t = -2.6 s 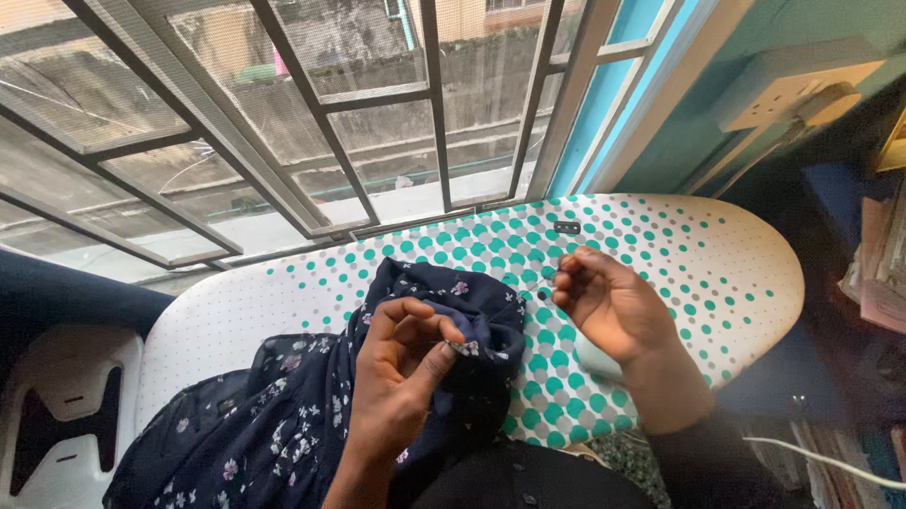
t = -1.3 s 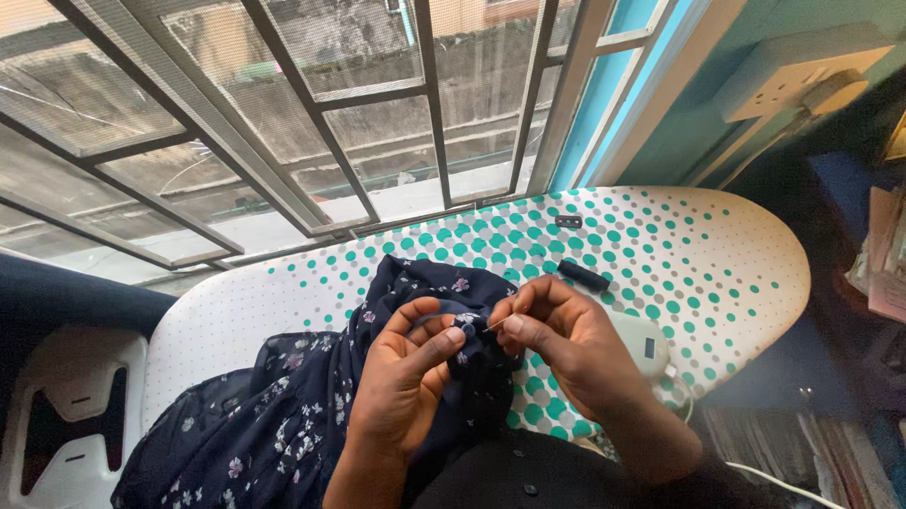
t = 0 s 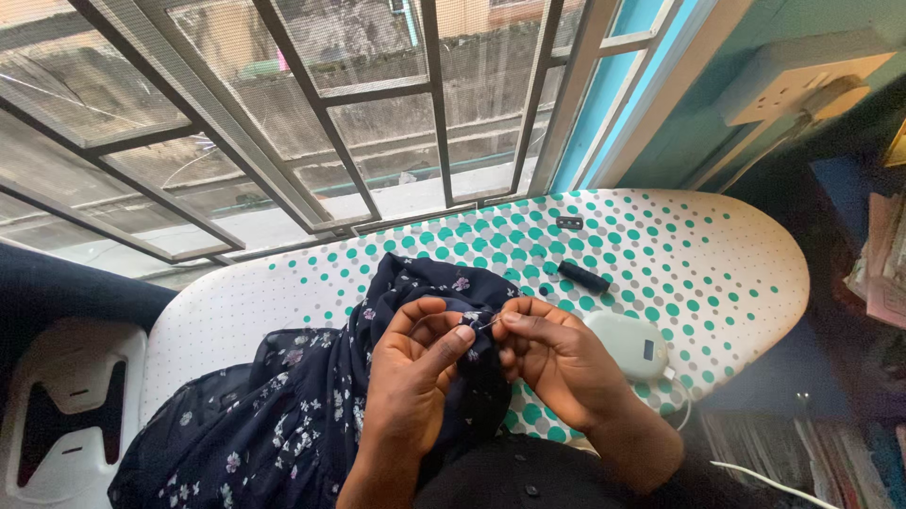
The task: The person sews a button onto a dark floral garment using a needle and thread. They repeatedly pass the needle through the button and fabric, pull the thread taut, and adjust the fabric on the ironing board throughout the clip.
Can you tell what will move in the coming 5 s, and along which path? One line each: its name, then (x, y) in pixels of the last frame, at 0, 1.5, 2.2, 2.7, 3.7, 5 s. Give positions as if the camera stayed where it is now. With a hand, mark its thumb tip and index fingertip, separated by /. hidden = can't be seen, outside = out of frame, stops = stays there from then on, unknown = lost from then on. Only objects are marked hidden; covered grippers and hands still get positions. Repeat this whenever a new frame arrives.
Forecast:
sewing needle with thread: (488, 325) (574, 278) (488, 324) (489, 324) (508, 307) (496, 316)
small dark button: (470, 320) (459, 322) (467, 324) (478, 325) (495, 324) (487, 322)
left hand: (463, 334)/(443, 304) (454, 332)/(436, 303) (461, 334)/(444, 304) (466, 335)/(449, 305) (486, 329)/(497, 327) (483, 331)/(494, 329)
right hand: (517, 313)/(507, 319) (600, 269)/(591, 269) (507, 325)/(492, 320) (506, 325)/(492, 314) (538, 302)/(528, 291) (513, 306)/(499, 310)

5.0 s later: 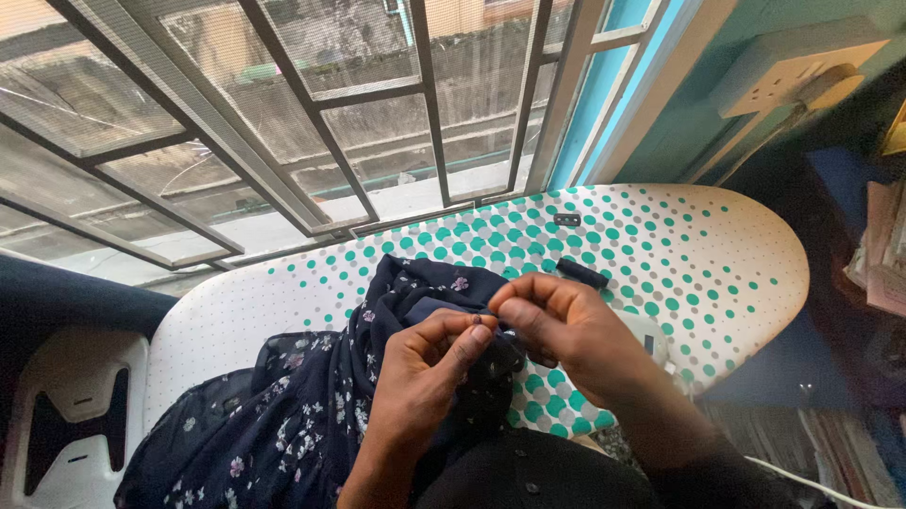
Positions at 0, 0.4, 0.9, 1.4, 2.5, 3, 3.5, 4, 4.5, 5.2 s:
sewing needle with thread: (494, 317) (494, 320) (518, 287) (508, 288) (491, 327) (486, 334) (495, 325) (472, 323) (480, 312) (491, 315)
small dark button: (486, 324) (492, 330) (480, 334) (479, 323) (476, 331) (460, 345) (449, 335) (462, 336) (479, 322) (485, 334)
left hand: (482, 333)/(493, 330) (487, 338)/(497, 337) (472, 336)/(482, 341) (472, 323)/(489, 331) (472, 323)/(488, 330) (434, 314)/(452, 321) (422, 312)/(439, 309) (432, 310)/(450, 310) (418, 311)/(432, 296) (416, 303)/(430, 283)
right hand: (511, 307)/(497, 311) (499, 308)/(494, 317) (530, 276)/(522, 288) (522, 287)/(511, 278) (500, 322)/(500, 331) (498, 333)/(500, 340) (512, 320)/(508, 328) (487, 318)/(468, 322) (500, 317)/(501, 320) (507, 313)/(508, 318)

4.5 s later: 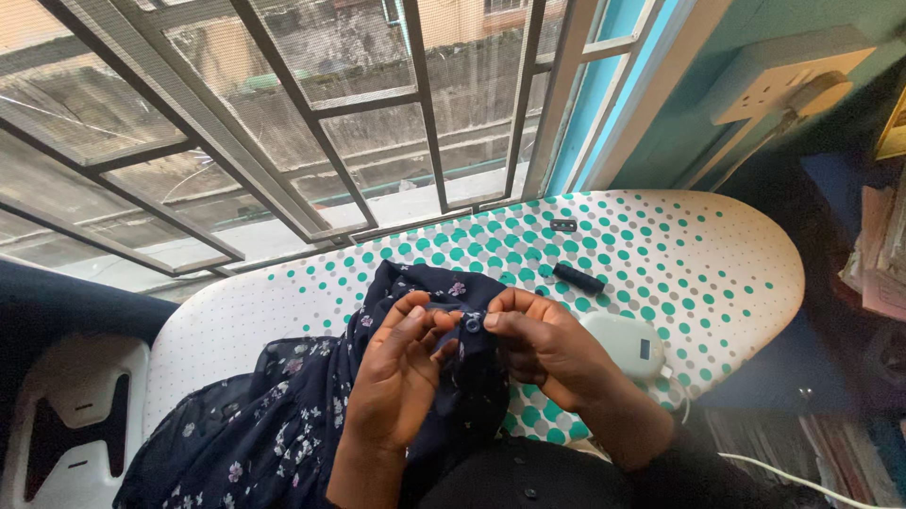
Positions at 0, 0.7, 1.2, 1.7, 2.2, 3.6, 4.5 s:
sewing needle with thread: (474, 314) (485, 317) (492, 309) (499, 300) (557, 265) (575, 264) (535, 334)
small dark button: (473, 324) (479, 336) (475, 340) (479, 346) hidden hidden hidden
left hand: (413, 314)/(426, 298) (411, 305)/(424, 286) (398, 303)/(418, 283) (393, 301)/(419, 279) (344, 304)/(378, 284) (328, 305)/(381, 277) (300, 305)/(362, 275)
right hand: (494, 319)/(495, 322) (500, 315)/(502, 320) (513, 305)/(504, 312) (519, 297)/(508, 303) (576, 254)/(578, 269) (590, 256)/(598, 269) (545, 335)/(533, 342)

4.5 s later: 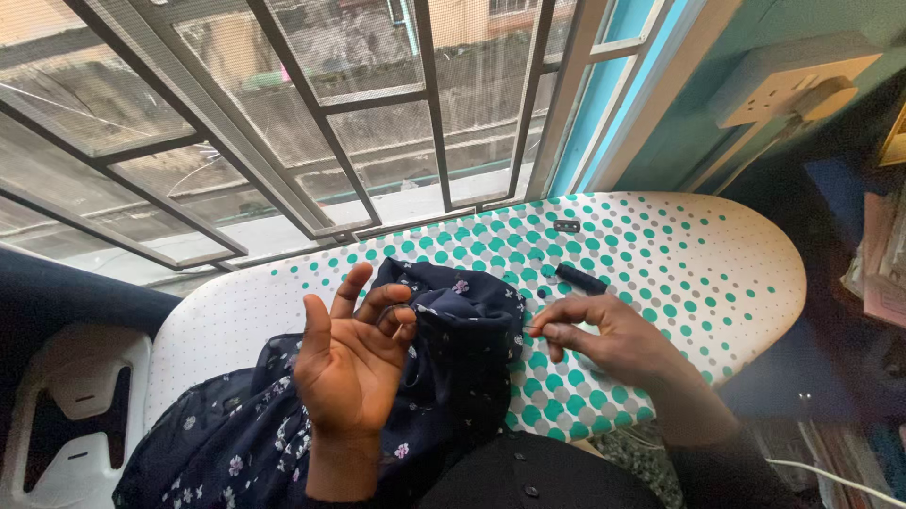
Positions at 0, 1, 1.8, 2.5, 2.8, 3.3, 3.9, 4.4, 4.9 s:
sewing needle with thread: (539, 331) (557, 328) (541, 314) (466, 314) (497, 306) (542, 298) (537, 283) (513, 298) (527, 310)
left hand: (304, 299)/(367, 270) (303, 300)/(367, 264) (308, 308)/(376, 255) (316, 311)/(403, 264) (294, 318)/(389, 269) (242, 312)/(337, 259) (249, 307)/(340, 259) (238, 307)/(336, 256) (213, 312)/(318, 253)
right hand: (549, 332)/(537, 339) (557, 330)/(546, 334) (545, 316)/(540, 317) (471, 322)/(466, 317) (504, 305)/(498, 306) (547, 281)/(540, 287) (550, 270)/(536, 275) (521, 293)/(505, 280) (539, 314)/(521, 311)

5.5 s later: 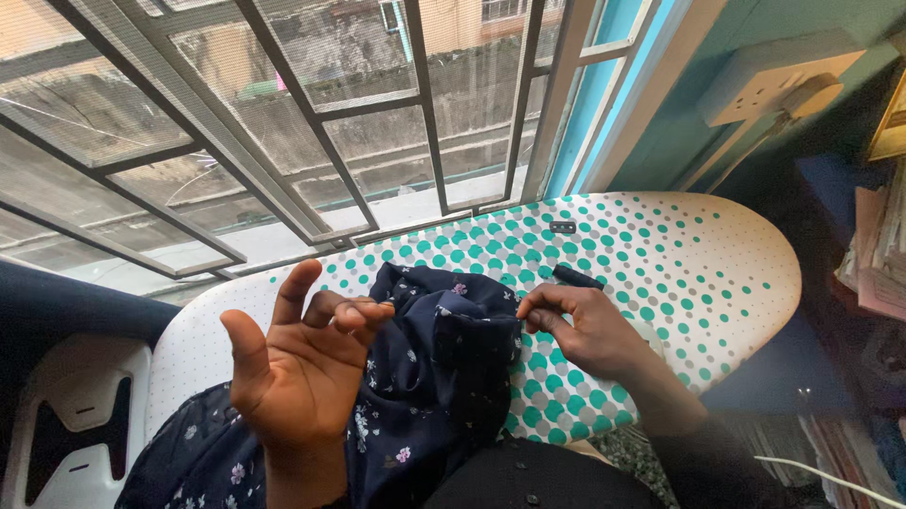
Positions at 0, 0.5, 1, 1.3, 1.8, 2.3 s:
sewing needle with thread: (525, 317) (553, 306) (552, 305) (560, 300) (590, 260) (613, 245)
left hand: (220, 319)/(314, 261) (246, 314)/(344, 274) (251, 311)/(351, 268) (253, 312)/(354, 275) (335, 319)/(402, 289) (309, 311)/(383, 295)
right hand: (530, 315)/(521, 323) (561, 304)/(547, 309) (558, 303)/(548, 308) (567, 296)/(555, 300) (595, 256)/(583, 257) (621, 238)/(610, 240)

